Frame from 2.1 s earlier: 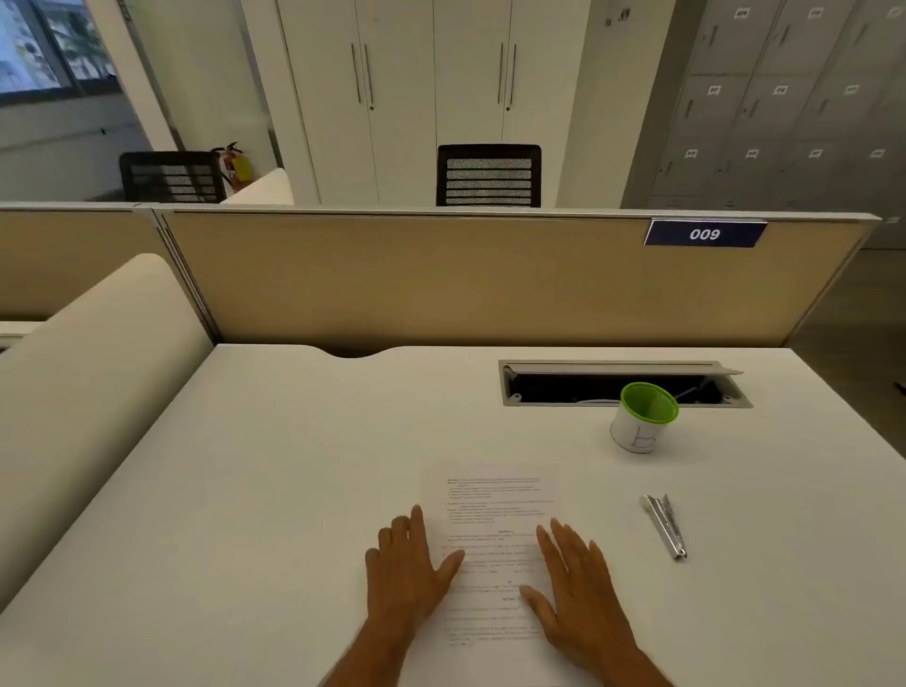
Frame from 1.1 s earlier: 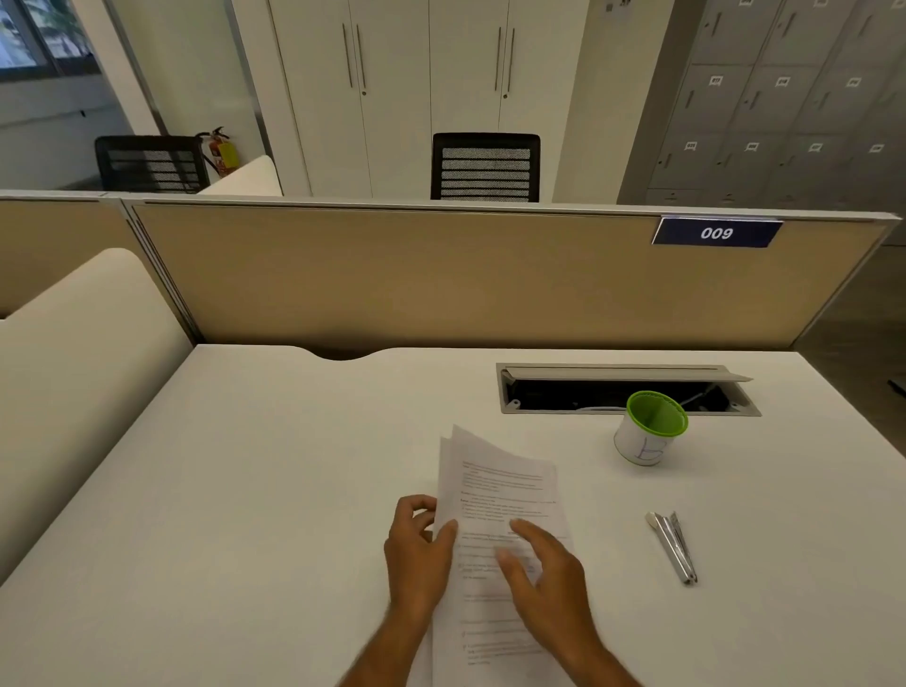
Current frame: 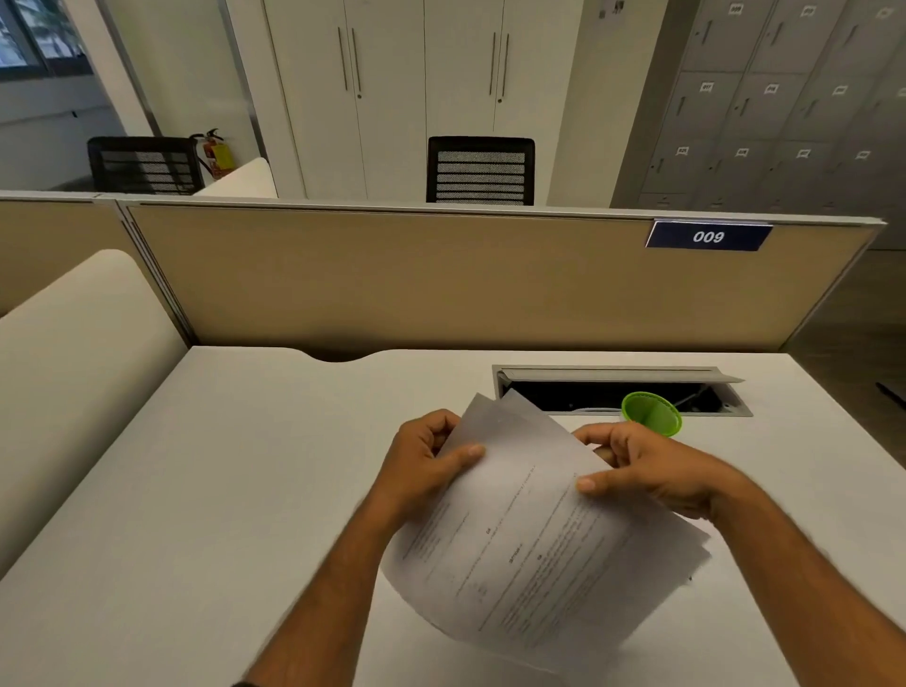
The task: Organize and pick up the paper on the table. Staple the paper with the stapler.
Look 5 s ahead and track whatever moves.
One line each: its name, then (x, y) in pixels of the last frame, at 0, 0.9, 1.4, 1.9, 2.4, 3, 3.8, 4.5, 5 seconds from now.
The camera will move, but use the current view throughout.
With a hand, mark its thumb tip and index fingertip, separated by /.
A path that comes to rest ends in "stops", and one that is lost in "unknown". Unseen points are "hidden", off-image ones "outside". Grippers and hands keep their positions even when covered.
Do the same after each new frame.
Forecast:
stack of printed paper sheets: (545, 538) (503, 603) (530, 626) (540, 638) (530, 646) stops
small silver stapler: hidden (667, 543) (655, 521) (553, 548) (533, 561) (522, 543) (520, 543) (514, 546) (517, 538)
left hand: (480, 444)/(476, 438) (423, 544)/(416, 540) (470, 579)/(453, 541) (494, 574)/(472, 512) (509, 578)/(488, 521) (515, 583)/(493, 513) stops
right hand: (579, 489)/(557, 459) (659, 529)/(692, 524) (651, 521)/(686, 500) (538, 561)/(563, 545) (527, 573)/(525, 549) (514, 547)/(509, 532) (517, 550)/(513, 531) (511, 555)/(514, 536) (504, 547)/(509, 540)

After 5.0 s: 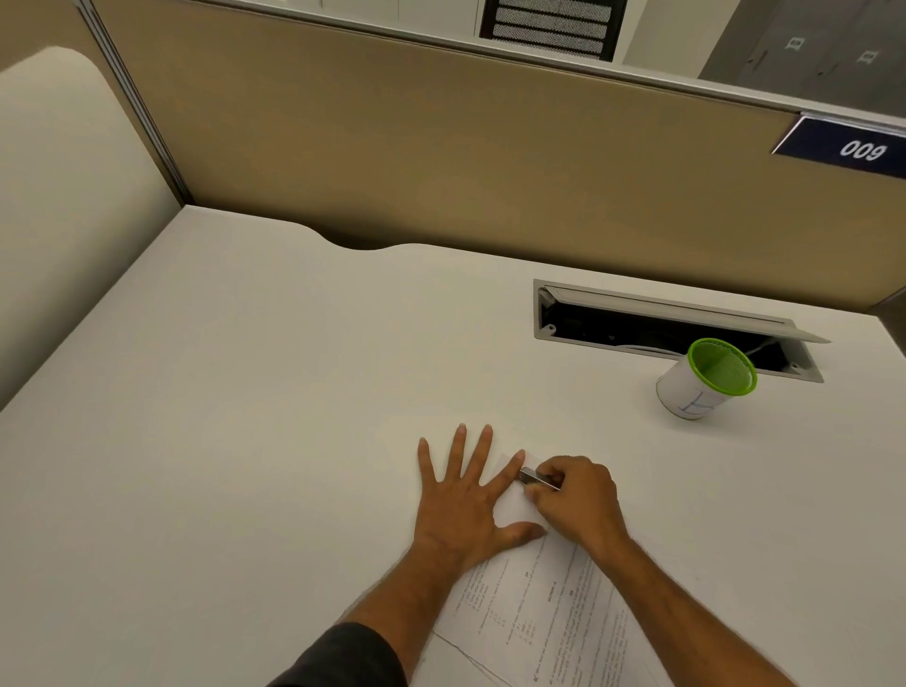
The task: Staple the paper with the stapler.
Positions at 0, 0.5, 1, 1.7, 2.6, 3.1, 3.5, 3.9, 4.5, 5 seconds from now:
small silver stapler: (545, 482) (552, 493) (549, 482) (543, 482) (550, 493) (559, 494) (558, 489) (552, 486) stops
right hand: (526, 485)/(532, 477) (533, 481)/(543, 478) (537, 494)/(535, 475) (525, 487)/(527, 475) (537, 483)/(536, 477) (546, 479)/(549, 476) (540, 492)/(538, 475) (534, 490)/(531, 469) (528, 482)/(525, 468) (527, 497)/(519, 477)

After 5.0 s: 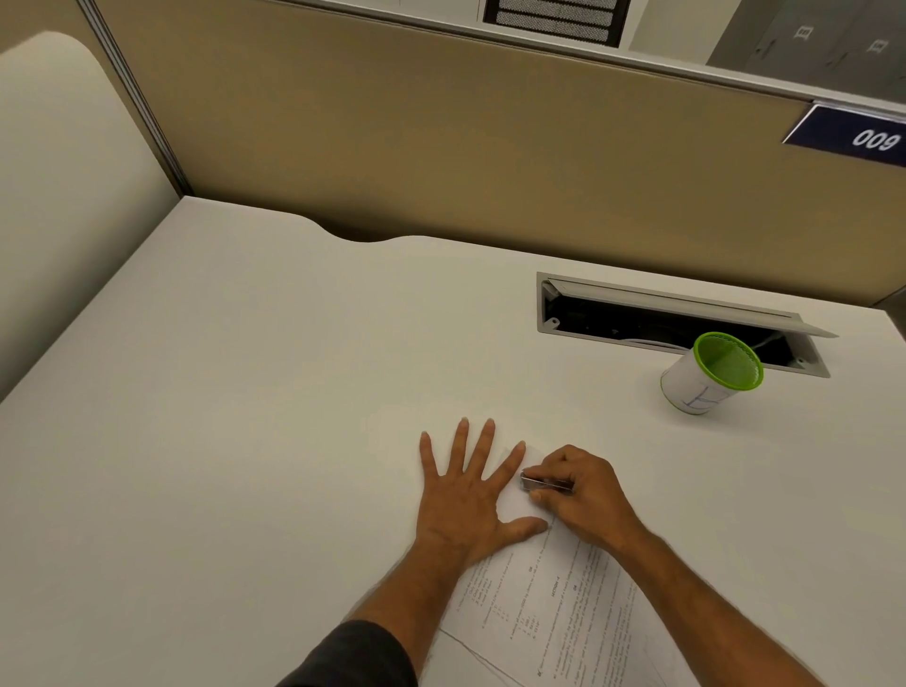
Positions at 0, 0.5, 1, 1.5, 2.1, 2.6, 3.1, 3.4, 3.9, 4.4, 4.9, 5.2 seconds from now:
right hand: (530, 492)/(522, 471) (533, 499)/(523, 479) (543, 494)/(540, 472) (531, 487)/(524, 471) (531, 492)/(522, 474) (540, 492)/(536, 472) (533, 483)/(532, 464) (535, 478)/(537, 466) (545, 475)/(546, 470) (533, 489)/(527, 471) (534, 488)/(523, 472) (536, 496)/(526, 478)

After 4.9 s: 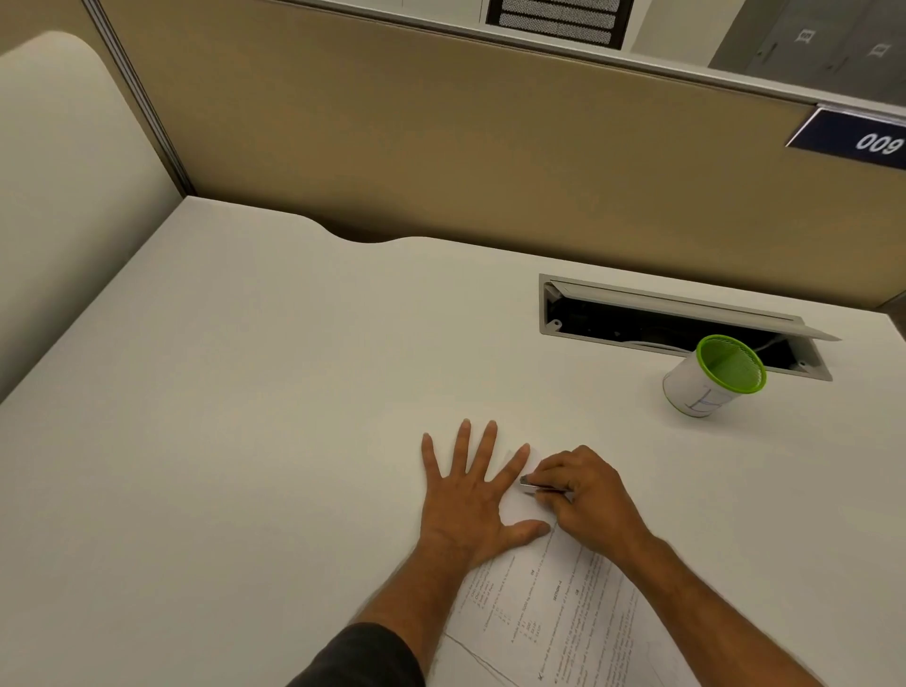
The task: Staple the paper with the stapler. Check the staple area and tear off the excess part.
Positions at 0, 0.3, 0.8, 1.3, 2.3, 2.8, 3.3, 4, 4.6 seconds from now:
stack of printed paper sheets: (552, 593) (552, 593) (552, 593) (552, 593) (559, 576) (583, 473) (610, 499) (611, 515) (609, 523)
small silver stapler: (549, 489) (550, 490) (654, 483) (692, 489) (702, 505) stops
left hand: (545, 523)/(521, 441) (546, 522)/(521, 441) (544, 522)/(522, 442) (545, 523)/(523, 443) (559, 513)/(540, 480) (578, 452)/(587, 432) (621, 436)/(634, 418) (636, 441)/(659, 421) (623, 423)/(644, 430)
right hand: (536, 490)/(525, 474) (538, 498)/(528, 480) (628, 494)/(645, 468) (676, 489)/(684, 498) (579, 522)/(574, 505) (565, 556)/(570, 484) (637, 461)/(663, 438) (638, 454)/(657, 443) (636, 451)/(650, 450)

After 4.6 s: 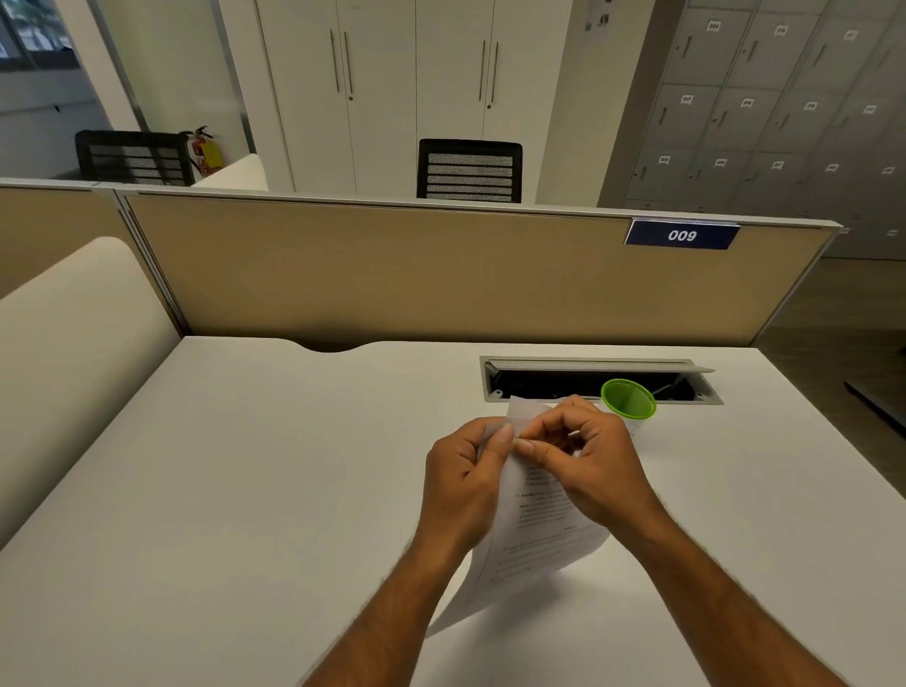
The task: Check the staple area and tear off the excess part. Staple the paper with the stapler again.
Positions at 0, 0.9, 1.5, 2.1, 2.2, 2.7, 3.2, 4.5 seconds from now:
stack of printed paper sheets: (531, 517) (529, 518) (519, 461) (492, 418) (492, 416) (499, 412) (499, 430) (507, 436)
left hand: (504, 426)/(522, 430) (527, 448)/(524, 422) (514, 431)/(512, 400) (469, 392)/(464, 370) (468, 392)/(463, 369) (470, 392)/(465, 370) (456, 391)/(445, 367) (455, 399)/(434, 379)
right hand: (514, 441)/(522, 438) (521, 441)/(527, 437) (551, 421)/(555, 421) (643, 387)/(636, 389) (642, 388)/(635, 392) (625, 389)/(632, 394) (552, 404)/(554, 386) (552, 434)/(587, 392)

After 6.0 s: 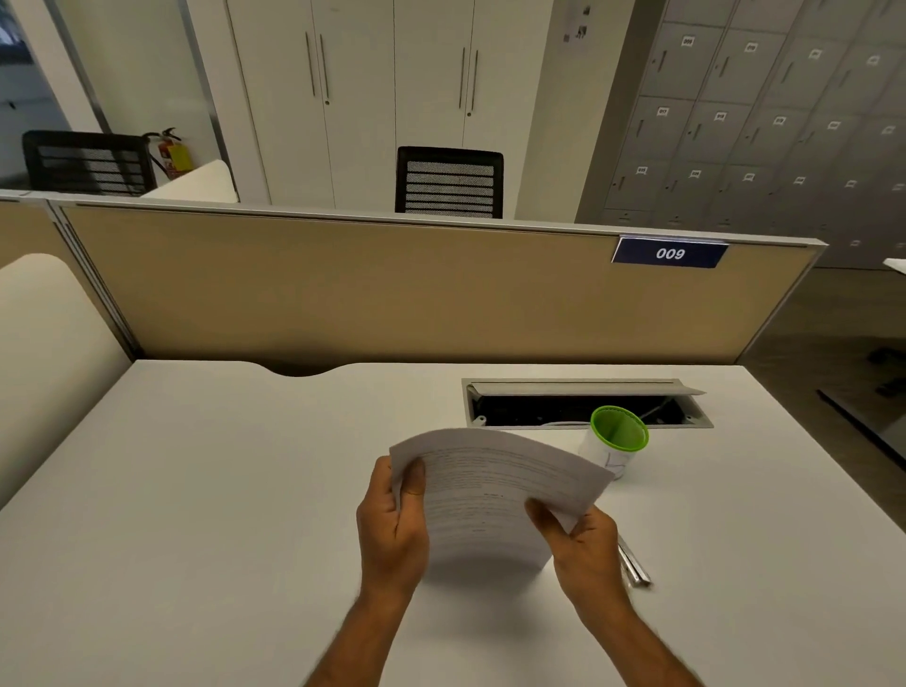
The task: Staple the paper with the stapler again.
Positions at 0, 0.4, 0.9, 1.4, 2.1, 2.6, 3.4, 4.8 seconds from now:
stack of printed paper sheets: (488, 499) (475, 517) (489, 528) (510, 574) (518, 636) (537, 662) (546, 663) (496, 610)
small silver stapler: (633, 562) (633, 562) (632, 567) (733, 546) (574, 598) (515, 609) (496, 604) (645, 611)
left hand: (414, 465)/(424, 448) (406, 457)/(418, 454) (421, 455)/(432, 459) (454, 468)/(465, 481) (465, 508)/(472, 532) (494, 522)/(482, 550) (502, 520)/(492, 560) (426, 503)/(441, 510)
right hand: (530, 505)/(536, 485) (576, 548)/(597, 526) (618, 588)/(638, 581) (686, 450)/(673, 465) (527, 521)/(517, 489) (481, 554)/(481, 495) (477, 544)/(480, 519) (622, 592)/(635, 609)

